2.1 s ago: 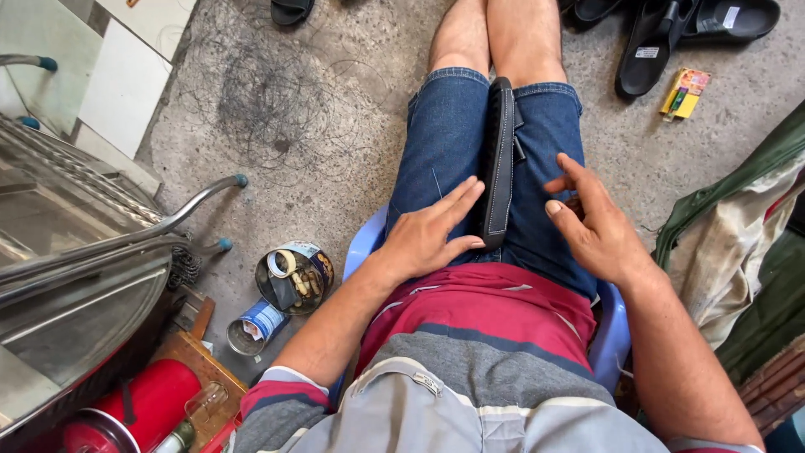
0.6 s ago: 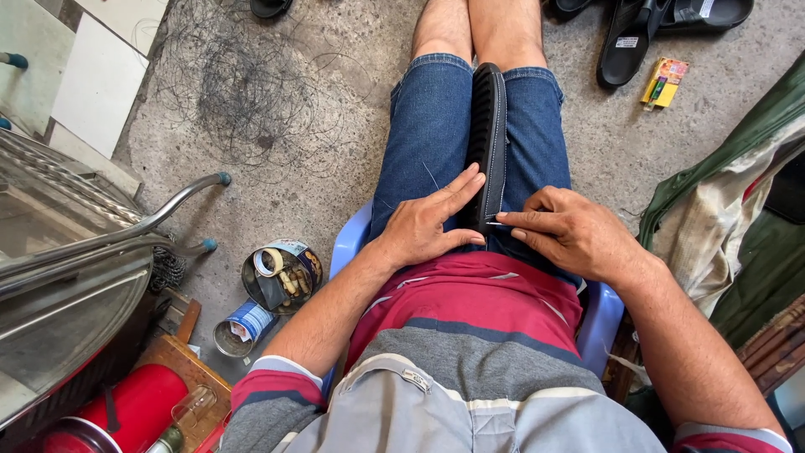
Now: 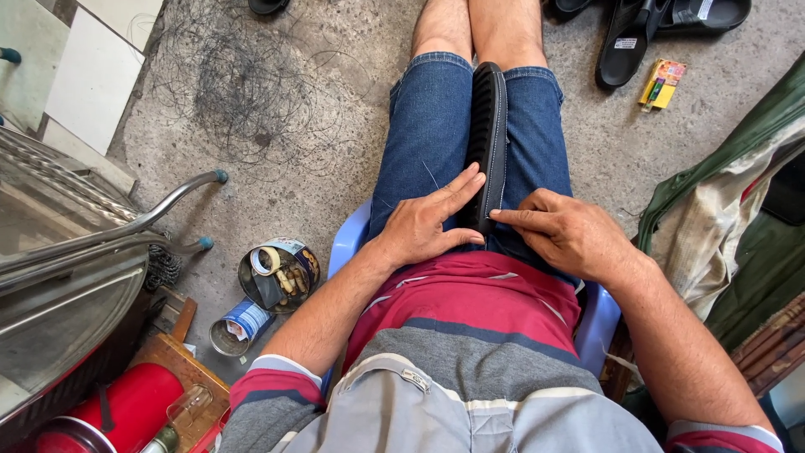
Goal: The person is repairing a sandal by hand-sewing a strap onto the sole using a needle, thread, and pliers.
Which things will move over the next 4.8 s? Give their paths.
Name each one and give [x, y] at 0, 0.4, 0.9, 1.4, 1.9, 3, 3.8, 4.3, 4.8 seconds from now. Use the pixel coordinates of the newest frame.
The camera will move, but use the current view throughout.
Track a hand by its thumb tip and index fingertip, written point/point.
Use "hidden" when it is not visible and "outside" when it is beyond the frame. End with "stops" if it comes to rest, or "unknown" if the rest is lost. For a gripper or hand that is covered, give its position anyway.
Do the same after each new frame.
wooden-handled sewing awl: [518, 224] [525, 224] [525, 221] [516, 228] hidden hidden [533, 268] stops
thin white thread: [429, 174] [429, 174] [429, 174] hidden hidden hidden hidden hidden [481, 186]
left hand: [479, 239]/[482, 177] [491, 239]/[493, 176] [501, 238]/[499, 172] [471, 220]/[457, 154] [384, 184]/[463, 158] [493, 245]/[513, 263] [485, 196]/[507, 222] [501, 202]/[525, 214] [479, 198]/[488, 205]
right hand: [519, 229]/[496, 216] [532, 234]/[508, 217] [519, 224]/[511, 215] [506, 238]/[501, 223] [455, 227]/[447, 181] [538, 261]/[534, 179] [547, 174]/[580, 149] [504, 190]/[540, 160] [545, 193]/[535, 170]

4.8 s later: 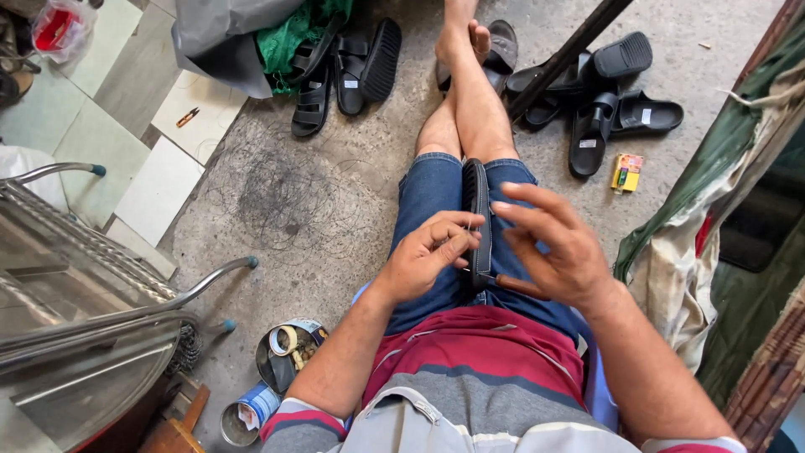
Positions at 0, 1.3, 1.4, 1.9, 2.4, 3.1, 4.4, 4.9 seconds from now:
wooden-handled sewing awl: [513, 284] [493, 275] [492, 276] [531, 278] [570, 280] [577, 265] [502, 69] [559, 135]
thin white thread: [469, 233] [459, 265] [462, 267] [442, 262] [423, 258] hidden [487, 132] [506, 206]
left hand: [467, 239]/[476, 247] [452, 274]/[448, 253] [457, 277]/[457, 256] [458, 272]/[487, 253] [353, 239]/[357, 212] [138, 293]/[123, 269] [478, 258]/[463, 208] [467, 275]/[466, 215]
right hand: [511, 228]/[498, 209] [493, 287]/[478, 264] [494, 285]/[479, 261] [552, 296]/[512, 260] [565, 299]/[558, 273] [558, 275]/[553, 269] [497, 83]/[501, 83] [574, 150]/[559, 126]

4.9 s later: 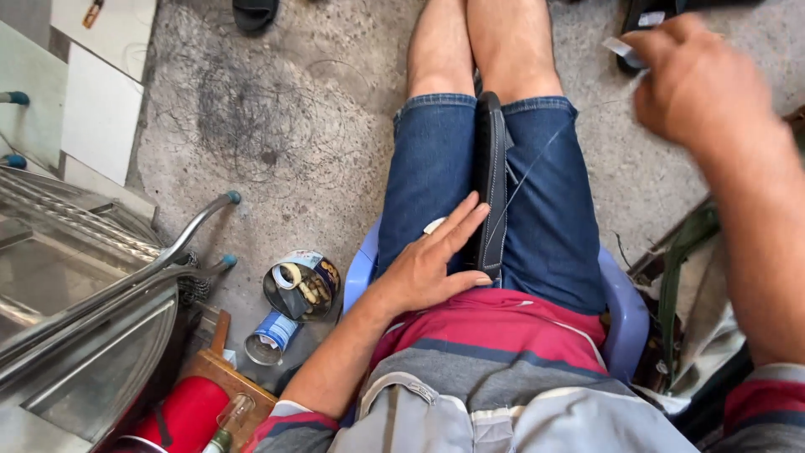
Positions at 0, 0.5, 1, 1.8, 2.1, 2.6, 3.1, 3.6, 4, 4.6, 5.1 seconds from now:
wooden-handled sewing awl: [629, 53] [536, 265] [524, 302] [524, 274] [524, 271] [531, 273] [531, 268] [532, 267] [523, 269] [531, 272] [524, 276]
thin white thread: [535, 164] [563, 198] [563, 198] [563, 198] [563, 198] [563, 198] [563, 198] [563, 198] [469, 276] [492, 267] [486, 272]
left hand: [484, 282]/[483, 208] [493, 290]/[495, 213] [496, 289]/[499, 216] [491, 284]/[492, 219] [494, 283]/[496, 217] [502, 283]/[503, 217] [502, 280]/[505, 214] [510, 280]/[509, 213] [448, 283]/[454, 272] [483, 267]/[494, 247] [473, 280]/[496, 238]
right hand: [648, 83]/[631, 35] [520, 273]/[519, 266] [509, 309]/[510, 306] [534, 284]/[503, 269] [530, 279]/[506, 269] [541, 287]/[513, 268] [528, 271]/[513, 266] [524, 267]/[518, 265] [521, 274]/[506, 263] [523, 279]/[508, 243] [526, 281]/[510, 251]

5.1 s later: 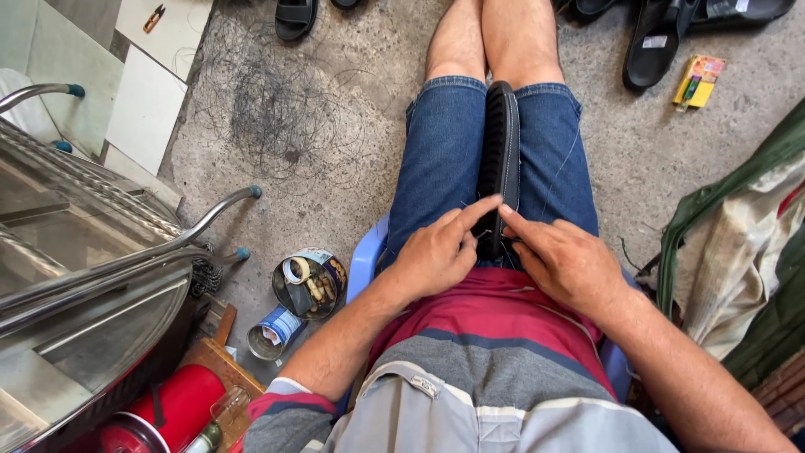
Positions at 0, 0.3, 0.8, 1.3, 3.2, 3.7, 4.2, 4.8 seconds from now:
black sandal with white stitching: [499, 170] [497, 167] [496, 170] [489, 176] hidden [507, 184] [515, 185] [499, 181]
wooden-handled sewing awl: [518, 242] [560, 215] [560, 263] hidden hidden hidden hidden [552, 236]
thin white thread: [482, 234] [536, 244] hidden hidden hidden hidden hidden hidden
left hand: [469, 242]/[493, 200] [475, 237]/[498, 205] [498, 237]/[504, 230] [482, 227]/[487, 224] unknown
right hand: [520, 248]/[506, 216] [580, 239]/[556, 189] [546, 277]/[535, 233] [495, 246]/[500, 254] [581, 223]/[570, 230] outside outside [535, 241]/[531, 236]

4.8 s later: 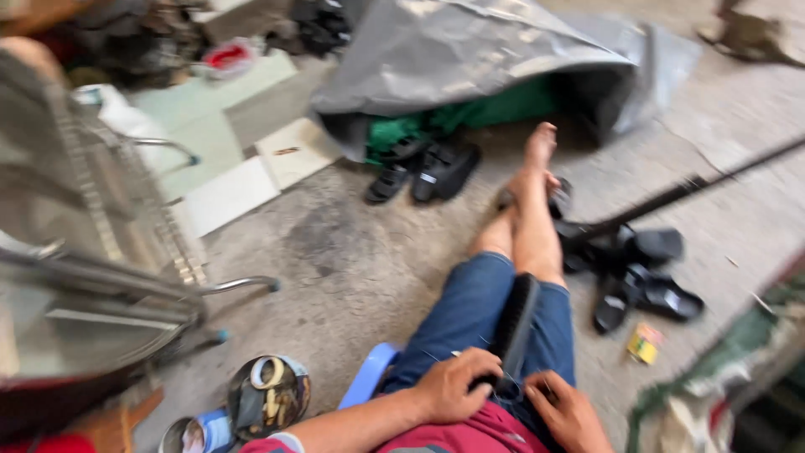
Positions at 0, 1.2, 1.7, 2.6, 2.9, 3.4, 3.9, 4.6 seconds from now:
wooden-handled sewing awl: [546, 394] [543, 370] [539, 371] [542, 405] [566, 383] [533, 374] [533, 377] [531, 383]
thin white thread: hidden [514, 386] [496, 367] [504, 369] [504, 365] [516, 374] hidden hidden
left hand: [486, 389]/[501, 378] [488, 372]/[493, 371] [494, 356]/[507, 348] [457, 341]/[465, 343] [453, 322]/[455, 313] [502, 376]/[514, 340] [504, 377]/[515, 339] [509, 380]/[521, 337]
right hand: [532, 393]/[528, 390] [524, 363]/[525, 356] [521, 361]/[524, 354] [525, 403]/[527, 389] [565, 392]/[551, 365] [535, 379]/[519, 364] [538, 384]/[518, 365] [535, 395]/[517, 372]

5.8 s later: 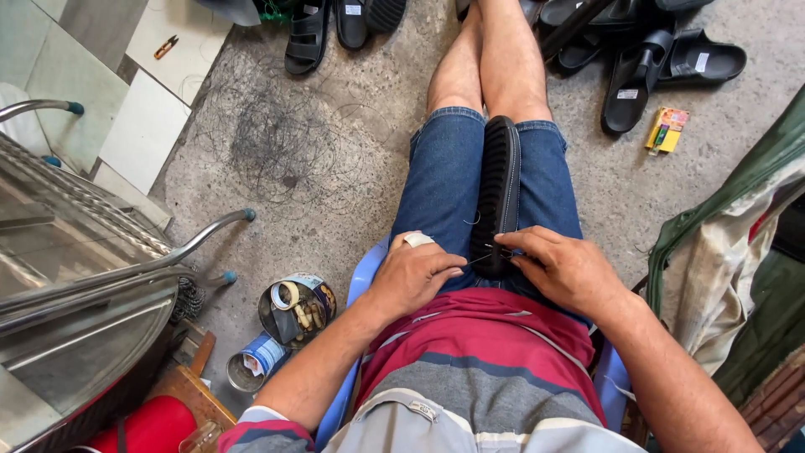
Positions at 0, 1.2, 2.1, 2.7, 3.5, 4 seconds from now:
wooden-handled sewing awl: [518, 253] [519, 254] [560, 244] [546, 248] [699, 212] [541, 247]
thin white thread: [478, 259] [487, 251] [540, 261] [509, 243] [508, 255] [507, 262]
left hand: [459, 271]/[463, 264] [479, 260]/[499, 213] [514, 272]/[520, 225] [498, 245]/[501, 238] [488, 274]/[494, 258] [462, 260]/[468, 247]
right hand: [516, 260]/[502, 242] [517, 260]/[503, 240] [573, 263]/[550, 225] [518, 251]/[513, 246] [691, 201]/[693, 191] [521, 245]/[519, 237]

